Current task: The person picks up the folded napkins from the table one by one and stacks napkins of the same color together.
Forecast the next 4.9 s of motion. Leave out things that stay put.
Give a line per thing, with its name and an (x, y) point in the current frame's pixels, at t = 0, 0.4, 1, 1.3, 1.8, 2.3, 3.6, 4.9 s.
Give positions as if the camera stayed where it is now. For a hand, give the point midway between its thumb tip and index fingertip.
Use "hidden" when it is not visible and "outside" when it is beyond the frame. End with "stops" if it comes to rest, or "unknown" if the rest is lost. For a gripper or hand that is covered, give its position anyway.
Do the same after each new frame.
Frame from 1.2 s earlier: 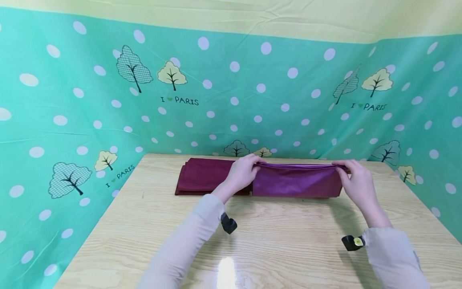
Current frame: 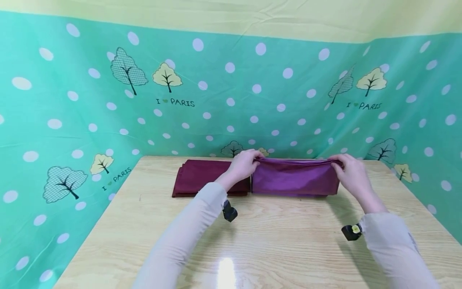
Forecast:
left hand: (260, 161) (257, 162) (256, 160) (257, 159) (257, 160) (256, 162) (254, 168) (252, 167)
right hand: (331, 161) (325, 162) (322, 159) (322, 159) (320, 158) (319, 159) (313, 165) (316, 165)

